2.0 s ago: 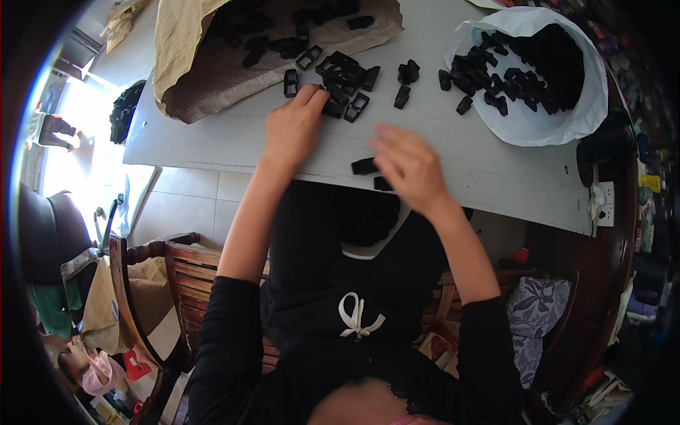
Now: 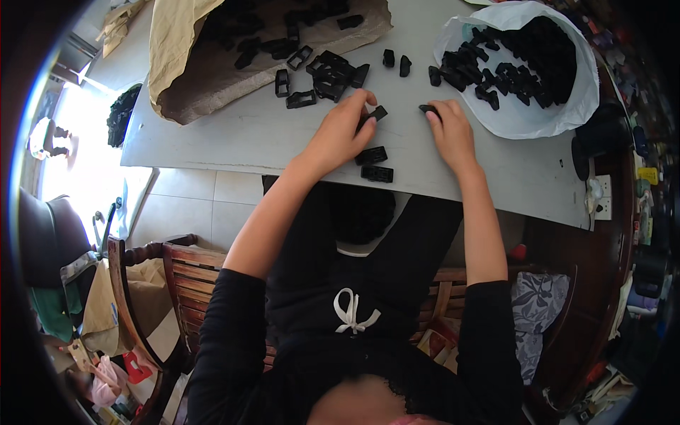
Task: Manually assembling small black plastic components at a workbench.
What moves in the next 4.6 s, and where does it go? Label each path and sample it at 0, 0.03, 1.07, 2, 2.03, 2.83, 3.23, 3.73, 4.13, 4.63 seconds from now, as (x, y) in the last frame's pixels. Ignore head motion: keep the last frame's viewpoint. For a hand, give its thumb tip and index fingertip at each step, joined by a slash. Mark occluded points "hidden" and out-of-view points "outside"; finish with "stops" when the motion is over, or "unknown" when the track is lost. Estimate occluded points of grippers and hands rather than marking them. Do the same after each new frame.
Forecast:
black plastic buckle frame: (373, 116) (374, 116) (363, 128) (367, 165) stops
black plastic buckle frame: (301, 99) (301, 99) (301, 99) (326, 125) (327, 124) (346, 130) (356, 154) (356, 154) (356, 154) hidden
black plastic insert: (389, 58) (389, 58) (389, 58) (389, 58) (389, 58) (389, 58) (384, 57) (361, 109) hidden hidden
black plastic buckle frame: hidden hidden hidden hidden hidden hidden (329, 90) (343, 120) (334, 121) (371, 150)
black plastic buckle frame: (282, 83) (282, 83) (282, 83) (282, 83) (282, 83) (282, 83) (282, 83) (282, 83) (282, 83) (306, 101)
left hand: (371, 119)/(371, 112) (371, 117)/(370, 111) (367, 142)/(370, 122) (325, 125)/(325, 111) (327, 122)/(327, 111) (352, 143)/(355, 119) (346, 137)/(350, 118) (345, 133)/(340, 115) (343, 128)/(340, 105) (293, 106)/(302, 89)
right hand: (432, 113)/(430, 104) (431, 111)/(429, 103) (379, 139)/(370, 122) (410, 78)/(408, 64) (411, 83)/(408, 68) (366, 135)/(356, 121) (403, 91)/(379, 69) (372, 119)/(369, 101) (356, 137)/(350, 120) (429, 80)/(430, 74)

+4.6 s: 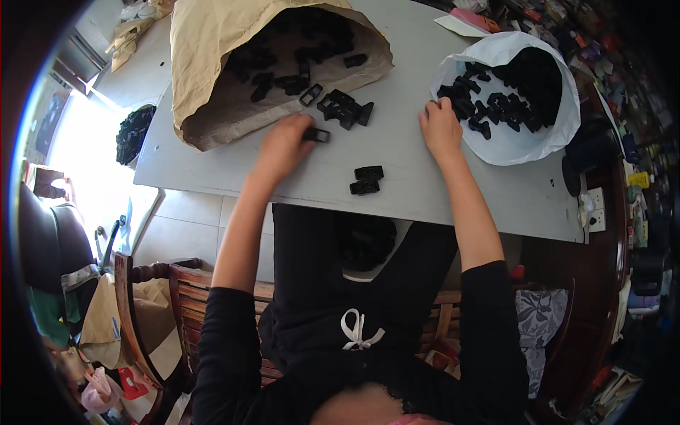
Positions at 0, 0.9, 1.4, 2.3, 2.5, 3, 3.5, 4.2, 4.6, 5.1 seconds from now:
black plastic buckle frame: (316, 135) (366, 154) (363, 157) (365, 178) (365, 178) (365, 178) hidden hidden hidden hidden
black plastic insert: (429, 109) (407, 148) hidden hidden hidden hidden hidden hidden hidden hidden
black plastic buckle frame: hidden hidden hidden (344, 117) (350, 119) (361, 144) (373, 197) (357, 189) stops
handful of black plastic inserts: (458, 99) (458, 99) (458, 99) (458, 99) (454, 104) (407, 122) (410, 128) stops
left hand: (302, 140)/(311, 124) (359, 164)/(359, 147) (360, 166)/(361, 149) (350, 117)/(341, 110) (351, 131)/(343, 124) (358, 154)/(353, 146) (365, 210)/(366, 200) (355, 198)/(351, 176) (356, 199)/(354, 172) (356, 186)/(361, 164)
right hand: (426, 114)/(426, 108) (413, 131)/(420, 133) (376, 160)/(371, 149) (389, 156)/(388, 135) (437, 93)/(452, 82) (398, 123)/(403, 108) (381, 164)/(391, 149) (375, 188)/(374, 169) (370, 199)/(362, 181) (372, 203)/(366, 187)

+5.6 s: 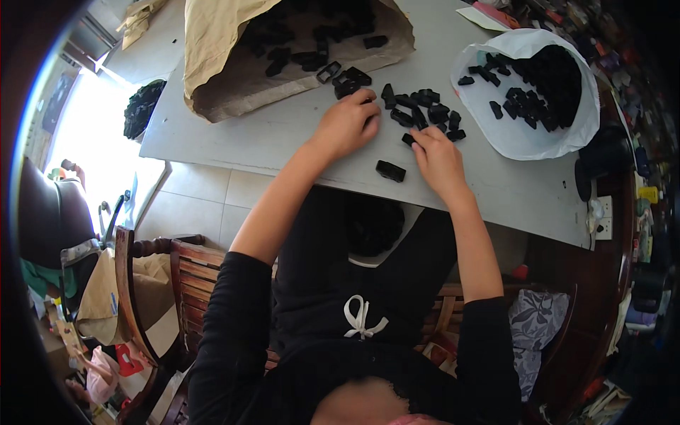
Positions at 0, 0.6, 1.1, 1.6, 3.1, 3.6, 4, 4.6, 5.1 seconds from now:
black plastic buckle frame: (368, 108) (369, 143) (377, 149) (378, 154) hidden hidden hidden hidden hidden
black plastic buckle frame: (345, 89) (345, 89) (345, 89) (345, 89) (370, 153) (367, 158) (379, 162) (379, 162) hidden
black plastic buckle frame: (359, 76) (359, 76) (359, 76) (359, 76) (359, 76) (359, 76) (353, 87) (365, 138) (371, 184)
left hand: (367, 118)/(371, 114) (364, 156)/(382, 119) (371, 160)/(381, 132) (371, 163)/(377, 134) (376, 164)/(383, 130) (366, 126)/(369, 105) (359, 101)/(351, 91) (365, 148)/(372, 130) (340, 89)/(344, 78)
right hand: (412, 149)/(411, 133) (381, 152)/(374, 135) (385, 160)/(380, 138) (393, 166)/(382, 145) (384, 158)/(378, 146) (377, 172)/(373, 153) (394, 124)/(401, 118) (380, 150)/(377, 135) (407, 111)/(403, 100)

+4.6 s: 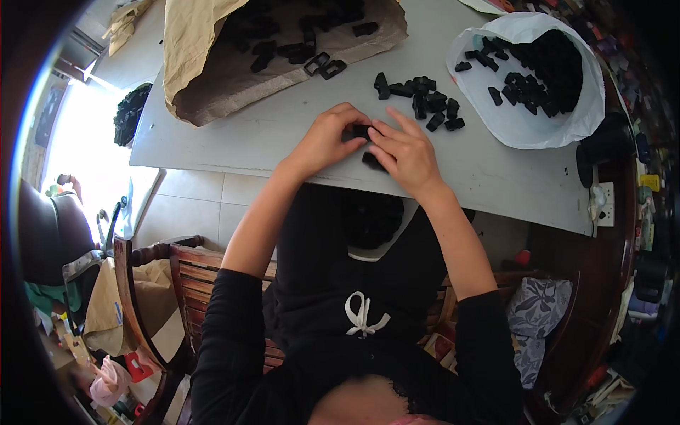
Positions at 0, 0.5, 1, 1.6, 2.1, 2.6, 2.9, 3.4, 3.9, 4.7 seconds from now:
black plastic buckle frame: (360, 132) (369, 179) hidden hidden hidden hidden hidden hidden hidden hidden
black plastic buckle frame: (333, 69) (336, 72) (346, 114) (353, 138) (359, 176) stops
black plastic buckle frame: (317, 64) (317, 64) (317, 64) (317, 64) (331, 81) (349, 119) (362, 148) (349, 145) (374, 157) (374, 157)
black plastic insert: hidden hidden (435, 122) (435, 122) (432, 123) (415, 144) (409, 138) hidden hidden hidden
black plastic buckle piece: (381, 85) (381, 85) (381, 85) (381, 85) (381, 85) (381, 85) (381, 85) (381, 85) (381, 85) (372, 132)
left hand: (361, 143)/(367, 124) (331, 81)/(335, 70) (340, 125)/(346, 107) (350, 140)/(351, 120) (327, 90)/(327, 76) (357, 147)/(371, 136) (360, 154)/(380, 134) (357, 156)/(356, 135) (360, 143)/(363, 121) (372, 139)/(392, 102)
right hand: (377, 144)/(372, 128) (403, 102)/(398, 90) (383, 147)/(381, 127) (370, 156)/(360, 140) (424, 124)/(428, 118) (425, 132)/(426, 129) (413, 143)/(419, 131) (367, 150)/(363, 138) (385, 145)/(386, 132) (384, 132)/(376, 122)

